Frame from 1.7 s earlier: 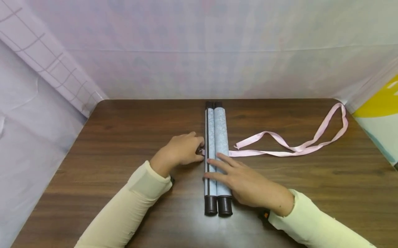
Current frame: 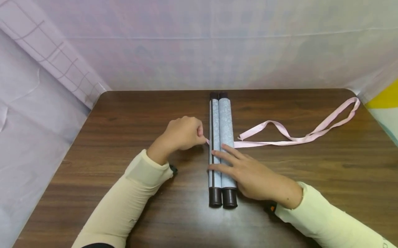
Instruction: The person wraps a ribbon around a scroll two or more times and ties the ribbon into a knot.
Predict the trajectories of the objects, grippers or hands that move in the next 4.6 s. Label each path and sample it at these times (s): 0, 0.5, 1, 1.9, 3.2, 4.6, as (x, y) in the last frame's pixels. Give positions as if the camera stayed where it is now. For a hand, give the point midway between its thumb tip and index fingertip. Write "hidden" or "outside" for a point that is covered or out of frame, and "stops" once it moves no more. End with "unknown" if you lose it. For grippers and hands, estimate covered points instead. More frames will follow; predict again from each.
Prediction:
pink satin ribbon: (303, 140) (293, 136) (287, 136) (279, 138) (275, 138) (262, 143)
left hand: (201, 140) (204, 136) (202, 136) (196, 130) (202, 149) (191, 112)

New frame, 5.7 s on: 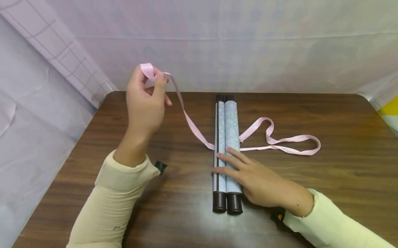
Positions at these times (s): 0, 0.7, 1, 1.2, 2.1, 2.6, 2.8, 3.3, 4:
pink satin ribbon: (250, 149) (251, 148) (252, 149) (251, 149) (261, 149) (258, 149) (258, 153) (255, 155) hidden
left hand: (165, 78) (186, 144) (182, 141) (187, 139) (208, 152) (206, 153) (202, 151) (197, 142) unknown

